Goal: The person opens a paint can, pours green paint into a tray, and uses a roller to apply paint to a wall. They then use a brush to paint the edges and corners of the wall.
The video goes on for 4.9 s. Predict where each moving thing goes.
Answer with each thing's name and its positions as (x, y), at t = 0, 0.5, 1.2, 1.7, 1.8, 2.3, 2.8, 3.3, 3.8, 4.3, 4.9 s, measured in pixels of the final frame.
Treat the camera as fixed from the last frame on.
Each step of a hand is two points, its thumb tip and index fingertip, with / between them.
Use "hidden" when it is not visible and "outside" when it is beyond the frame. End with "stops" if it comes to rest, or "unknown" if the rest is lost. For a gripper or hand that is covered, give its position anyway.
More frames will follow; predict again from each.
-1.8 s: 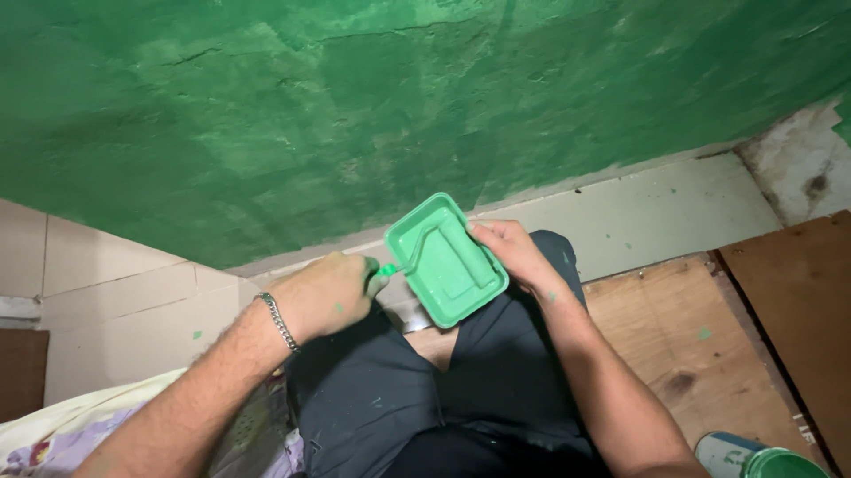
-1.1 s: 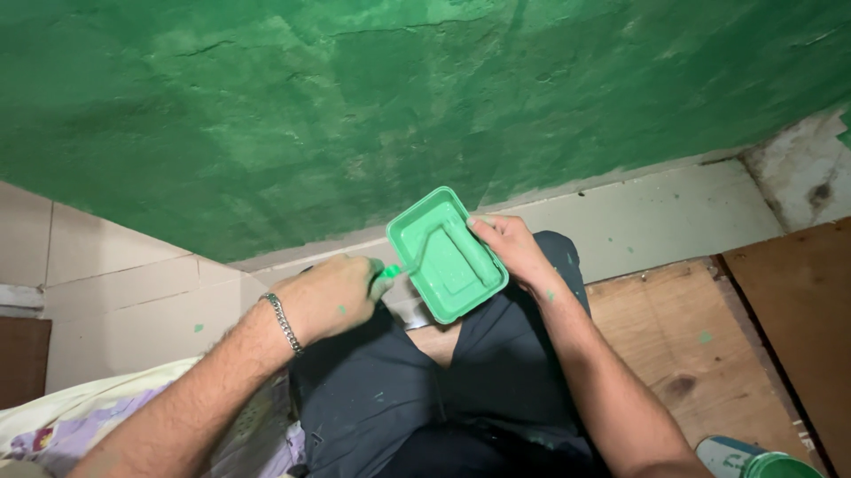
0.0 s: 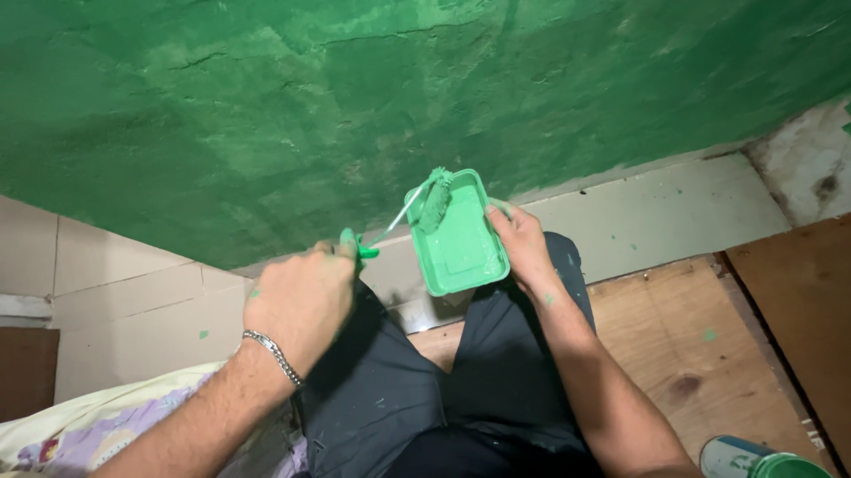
green plastic paint tray: (457, 234) (455, 239) (456, 245) (443, 261) (446, 256) (434, 228) (417, 208) (452, 209) (458, 204) (449, 193) (450, 191)
small green paint roller: (407, 210) (386, 221) (399, 244) (420, 241) (417, 242) (351, 234) (262, 232) (284, 197) (259, 169) (258, 166) (235, 135)
left hand: (340, 270)/(334, 263) (330, 293)/(316, 290) (360, 282)/(343, 284) (369, 281)/(352, 282) (369, 282)/(348, 284) (313, 294)/(294, 317) (280, 280)/(289, 282) (314, 238)/(317, 243) (295, 213)/(297, 215) (294, 212)/(291, 215) (273, 186)/(275, 193)
right hand: (491, 209)/(478, 205) (480, 213)/(475, 198) (483, 214)/(469, 207) (468, 227)/(456, 219) (471, 224)/(457, 216) (467, 203)/(452, 196) (455, 192)/(437, 192) (490, 195)/(470, 198) (494, 189)/(475, 194) (486, 175)/(466, 180) (489, 173)/(469, 174)

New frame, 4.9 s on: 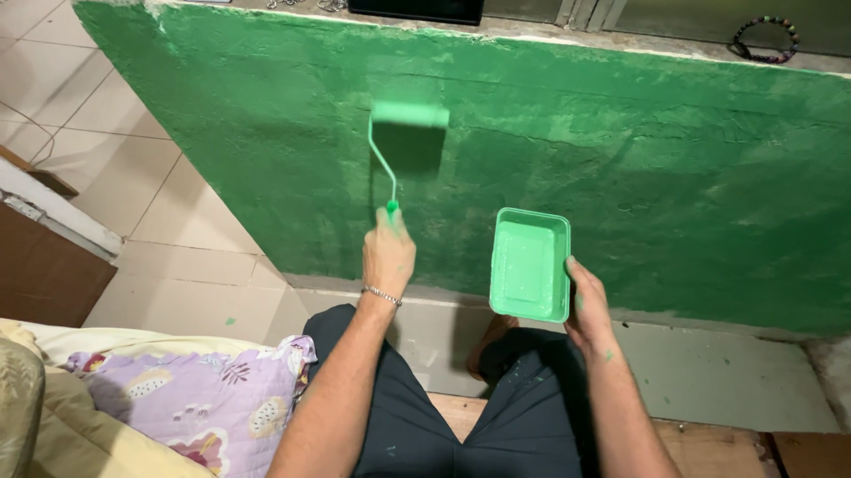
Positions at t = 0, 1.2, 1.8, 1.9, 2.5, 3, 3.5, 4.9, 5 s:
green plastic paint tray: (531, 264) (535, 268) (506, 264) (503, 262) (499, 269) (483, 262) (484, 257) (483, 289) (478, 283)
small green paint roller: (386, 163) (396, 221) (393, 202) (378, 179) (370, 190) (328, 173) (311, 101) (359, 257) (360, 230)
left hand: (398, 210)/(393, 216) (409, 258)/(401, 258) (412, 238)/(410, 237) (403, 214)/(404, 215) (399, 221)/(404, 228) (348, 214)/(342, 217) (330, 161)/(322, 170) (370, 290)/(365, 290) (377, 279)/(365, 267)
right hand: (572, 261)/(551, 256) (576, 266)/(555, 264) (542, 256)/(525, 258) (538, 250)/(521, 253) (534, 258)/(516, 261) (522, 249)/(504, 253) (522, 246)/(503, 247) (512, 276)/(499, 281) (507, 272)/(495, 277)

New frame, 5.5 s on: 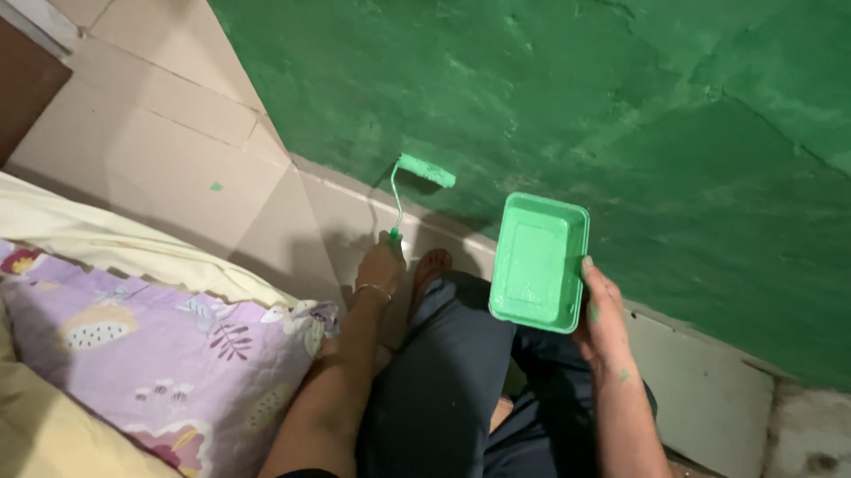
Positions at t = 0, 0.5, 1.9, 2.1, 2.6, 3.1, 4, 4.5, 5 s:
green plastic paint tray: (540, 262) (534, 272) (501, 254) (507, 254) (510, 257) (530, 264) (495, 248) (483, 233) (464, 231)
small green paint roller: (398, 199) (374, 165) (360, 154) (373, 181) (362, 154) (371, 182) (320, 144) (328, 163) (319, 144)
left hand: (398, 245)/(389, 246) (374, 195)/(367, 204) (351, 186)/(348, 199) (373, 201)/(368, 203) (345, 187)/(348, 198) (362, 207)/(363, 212) (316, 159)/(308, 162) (325, 180)/(321, 183) (302, 158)/(300, 168)
right hand: (588, 263)/(563, 263) (586, 270)/(559, 268) (546, 244)/(520, 250) (553, 247)/(525, 255) (558, 254)/(530, 256) (578, 261)/(549, 263) (540, 238)/(516, 243) (523, 219)/(502, 230) (503, 215)/(482, 222)

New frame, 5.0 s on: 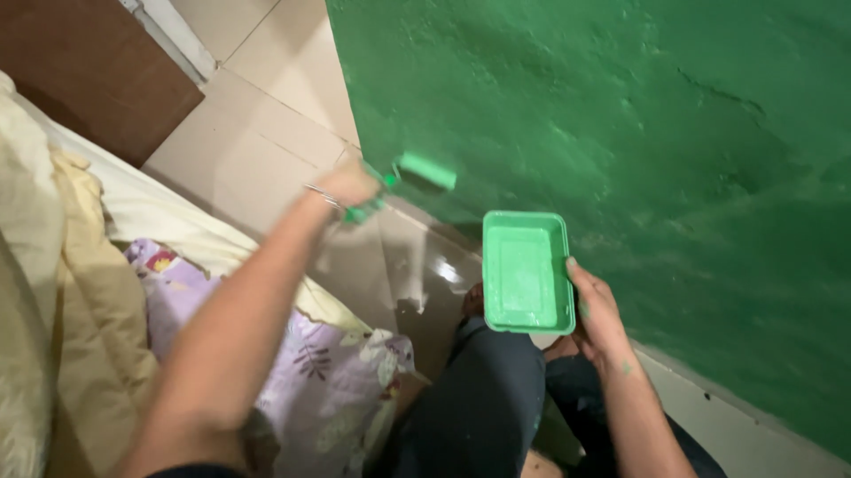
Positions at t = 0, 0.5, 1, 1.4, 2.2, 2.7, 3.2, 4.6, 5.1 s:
green plastic paint tray: (528, 272) (547, 274) (509, 258) (508, 264) (510, 265) (499, 253) (479, 244) (494, 245) (506, 243)
small green paint roller: (396, 170) (385, 169) (341, 121) (356, 167) (382, 184) (318, 110) (322, 131) (289, 73) outside
left hand: (379, 182)/(376, 191) (385, 176)/(374, 177) (320, 142)/(303, 153) (353, 186)/(338, 188) (391, 194)/(384, 204) (299, 139)/(287, 159) (323, 148)/(310, 154) (263, 125)/(277, 136) outside/(179, 26)
right hand: (572, 262)/(547, 265) (592, 266)/(566, 270) (557, 245)/(530, 253) (554, 251)/(529, 256) (554, 255)/(529, 262) (546, 240)/(520, 247) (521, 227)/(499, 233) (542, 230)/(515, 236) (561, 229)/(531, 236)

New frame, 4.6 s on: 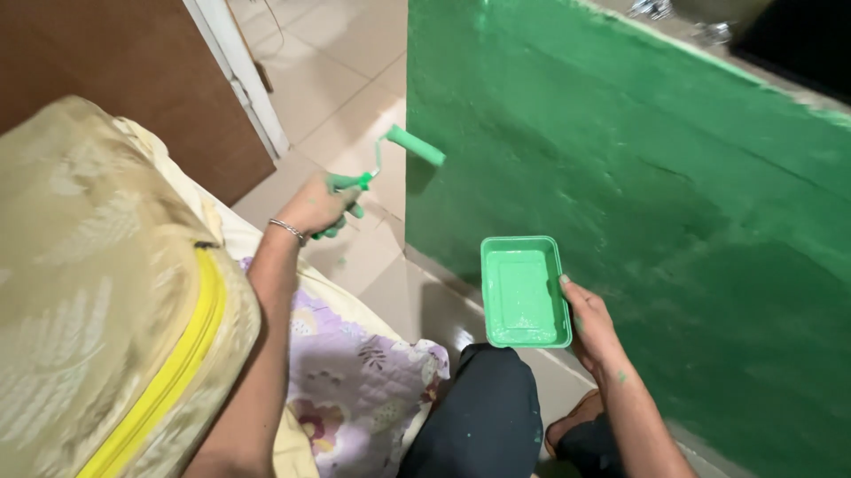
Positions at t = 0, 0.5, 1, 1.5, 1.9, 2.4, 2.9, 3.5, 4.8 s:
green plastic paint tray: (525, 292) (535, 288) (519, 308) (609, 354) outside outside hidden outside outside
small green paint roller: (379, 157) (357, 57) (399, 215) (441, 178) (633, 306) outside outside outside outside
left hand: (357, 191)/(364, 199) (320, 104)/(325, 128) (383, 236)/(378, 240) (413, 219)/(407, 229) (610, 380)/(611, 359) outside outside outside unknown
right hand: (565, 280)/(543, 285) (581, 277)/(556, 284) (564, 300)/(542, 302) (662, 361)/(629, 354) outside unknown

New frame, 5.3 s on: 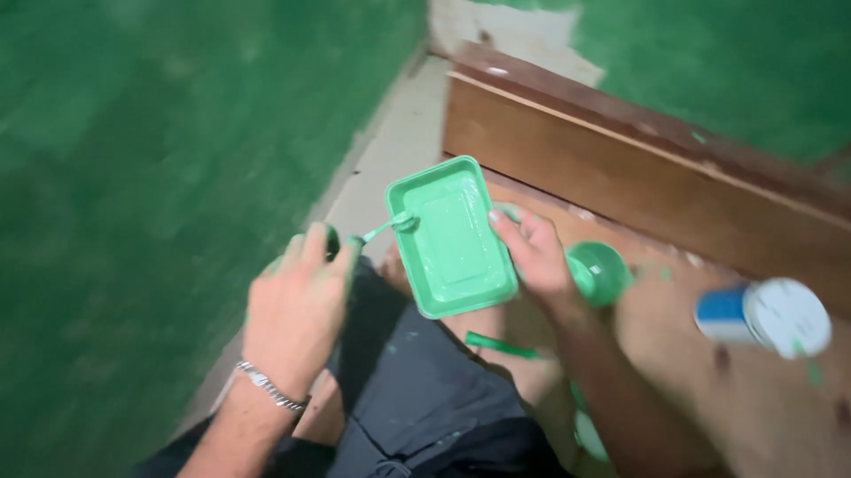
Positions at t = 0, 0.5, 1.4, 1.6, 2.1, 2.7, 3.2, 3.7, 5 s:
green plastic paint tray: (451, 238) (299, 289) (203, 327) (189, 339) (184, 340) (191, 354) (204, 357) (201, 388) (143, 388)
paint-covered toothbrush: (378, 231) (241, 290) (169, 381) (134, 376) (192, 353) (186, 440) (198, 450) (173, 454) (161, 462)
left hand: (331, 279)/(347, 249) (239, 363)/(231, 343) outside/(134, 453) (131, 465)/(99, 420) (201, 430)/(201, 428) outside outside outside outside
right hand: (496, 220)/(480, 214) (333, 266)/(323, 250) (226, 282)/(214, 278) (212, 290)/(200, 296) (206, 298)/(201, 296) (197, 310)/(194, 303) (198, 310)/(196, 312) (155, 358)/(171, 362) (145, 349)/(139, 327)

